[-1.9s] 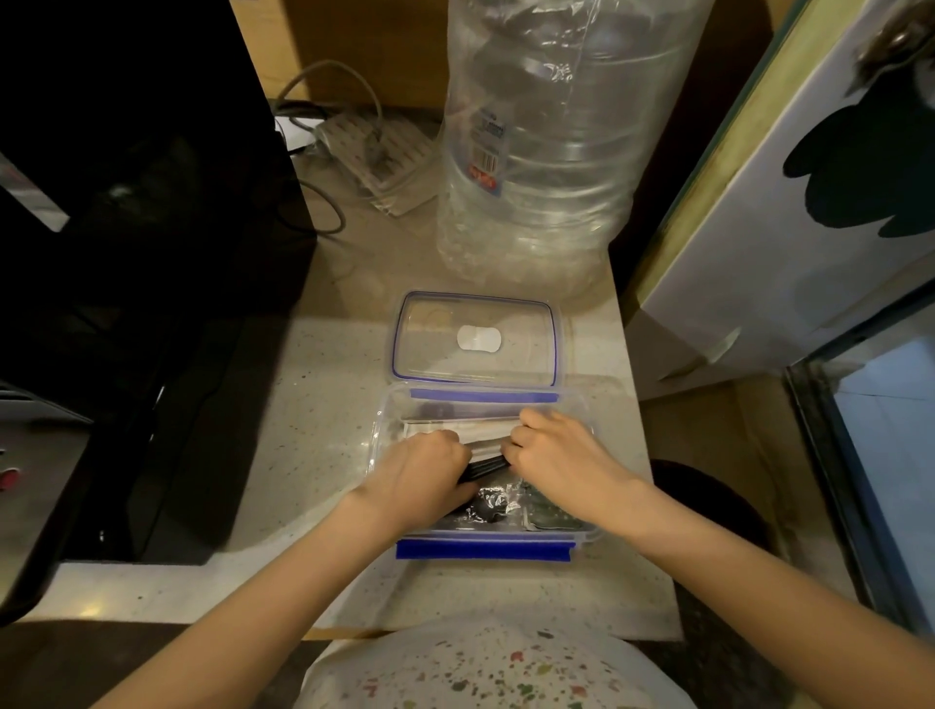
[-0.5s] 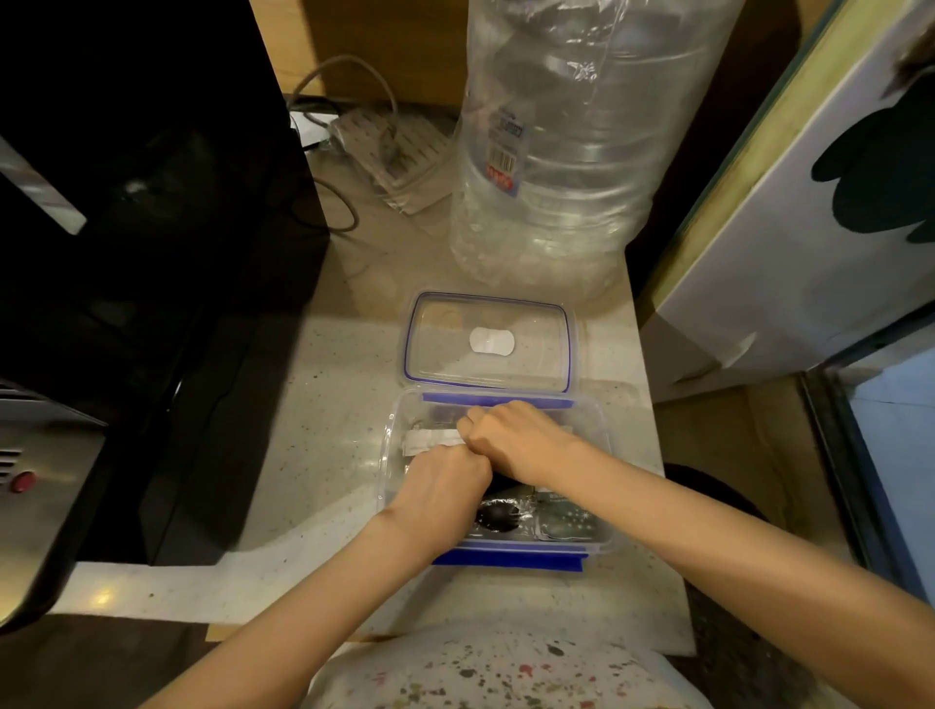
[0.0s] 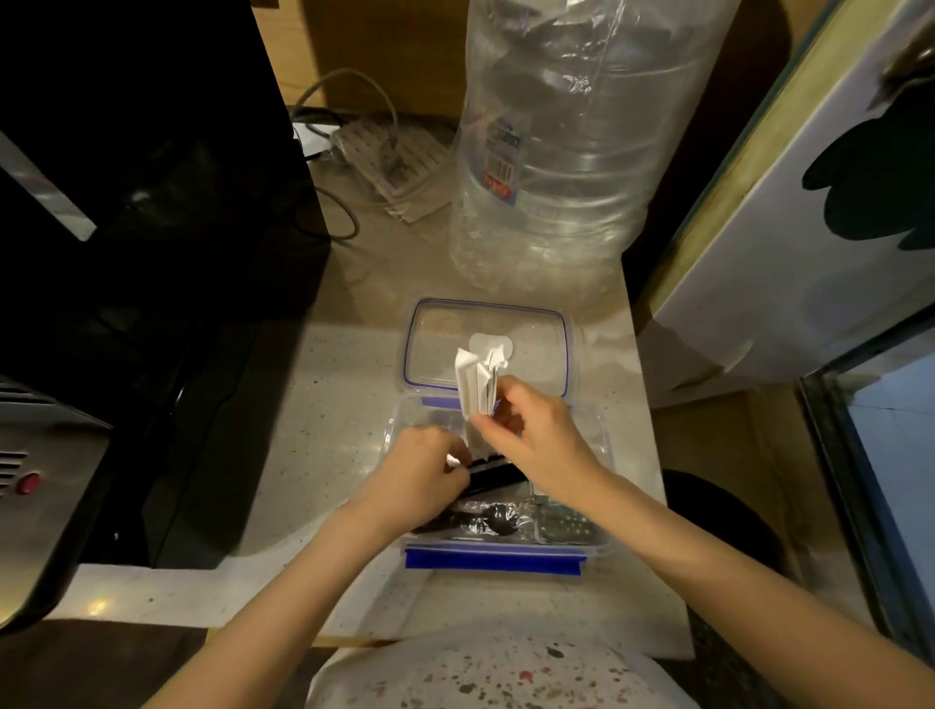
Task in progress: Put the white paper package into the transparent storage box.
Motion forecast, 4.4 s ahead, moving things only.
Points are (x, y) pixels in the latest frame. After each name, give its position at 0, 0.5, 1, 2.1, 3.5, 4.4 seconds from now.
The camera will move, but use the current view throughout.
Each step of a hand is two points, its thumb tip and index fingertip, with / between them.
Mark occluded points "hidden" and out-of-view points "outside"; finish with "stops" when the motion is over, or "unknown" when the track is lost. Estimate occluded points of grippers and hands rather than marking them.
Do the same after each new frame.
bundle of white paper packets: (479, 398) (477, 400) (477, 394) (480, 436) (478, 442) (463, 443)
left hand: (471, 455)/(479, 447) (506, 404)/(482, 408) (495, 390)/(483, 403) (463, 446)/(477, 427) (448, 427)/(452, 431) (406, 340)/(396, 324)
right hand: (469, 416)/(468, 393) (468, 425)/(462, 395) (464, 426)/(461, 409) (518, 452)/(502, 442) (527, 460)/(502, 445) (577, 352)/(579, 349)

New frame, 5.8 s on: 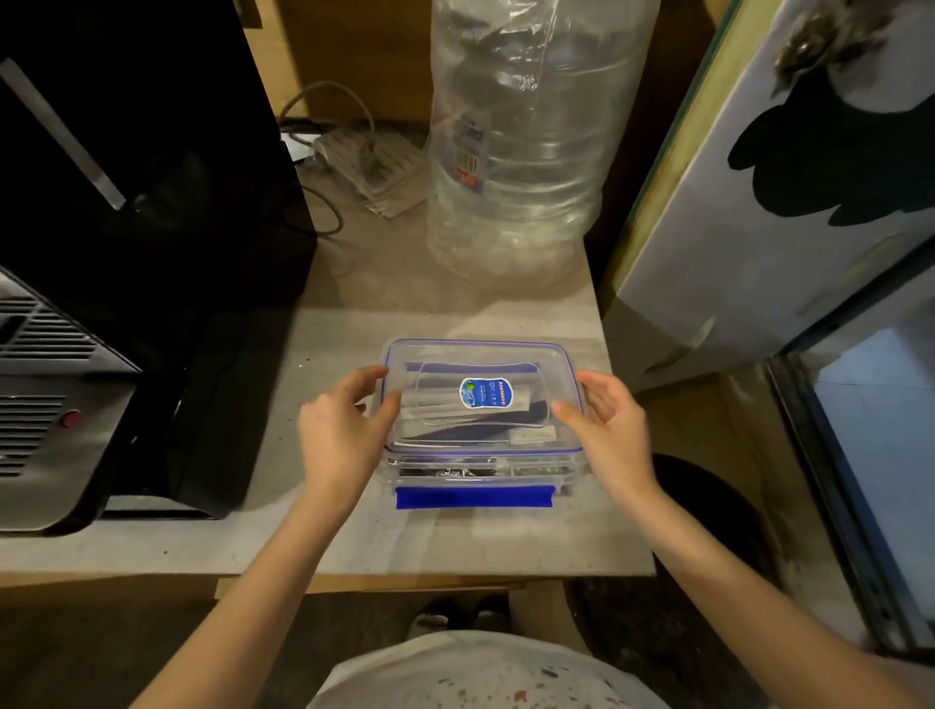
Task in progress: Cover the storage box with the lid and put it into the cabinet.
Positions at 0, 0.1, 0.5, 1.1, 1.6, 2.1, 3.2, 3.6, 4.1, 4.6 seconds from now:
bundle of white paper packets: (446, 401) (446, 401) (446, 401) (446, 401) (446, 401) (446, 401) (446, 401) (446, 401) (446, 401) (492, 386)
clear lid with blue rim: (482, 395) (481, 402) (476, 412) (477, 414) (477, 414) (477, 415) (478, 415) (477, 417) (476, 415) (465, 378)
transparent storage box with blue latches: (478, 441) (478, 441) (478, 441) (478, 441) (478, 441) (477, 437) (478, 433) (477, 433) (476, 431) (467, 398)
left hand: (395, 387)/(379, 360) (394, 398)/(376, 370) (386, 417)/(369, 389) (469, 518)/(450, 456) (438, 524)/(446, 458) (454, 490)/(451, 464) (465, 368)/(454, 347) (467, 368)/(451, 344) (462, 358)/(451, 342) (439, 372)/(381, 304)
right hand: (553, 405)/(571, 372) (554, 409)/(572, 377) (560, 420)/(571, 384) (488, 511)/(495, 454) (500, 512)/(497, 454) (503, 497)/(494, 456) (488, 370)/(489, 344) (488, 369)/(488, 343) (489, 365)/(486, 347) (506, 354)/(522, 341)

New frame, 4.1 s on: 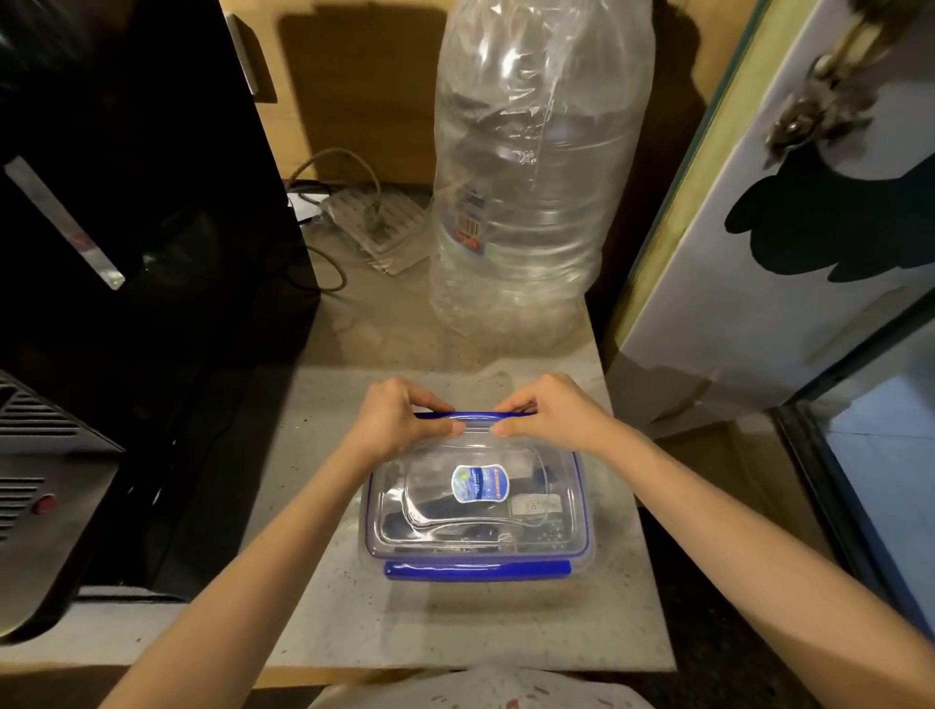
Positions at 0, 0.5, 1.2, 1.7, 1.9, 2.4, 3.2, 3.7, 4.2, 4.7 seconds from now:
bundle of white paper packets: (456, 460) (495, 452) (513, 371) outside hidden hidden hidden hidden hidden hidden
clear lid with blue rim: (478, 484) (466, 446) (475, 345) outside hidden hidden hidden hidden hidden hidden
transparent storage box with blue latches: (478, 497) (468, 465) (474, 390) outside outside hidden hidden hidden hidden hidden
left hand: (462, 424)/(452, 406) (439, 444)/(380, 367) (455, 471)/(409, 326) (510, 32)/outside unknown
right hand: (491, 431)/(488, 411) (509, 420)/(525, 405) (539, 354)/(554, 341) outside unknown

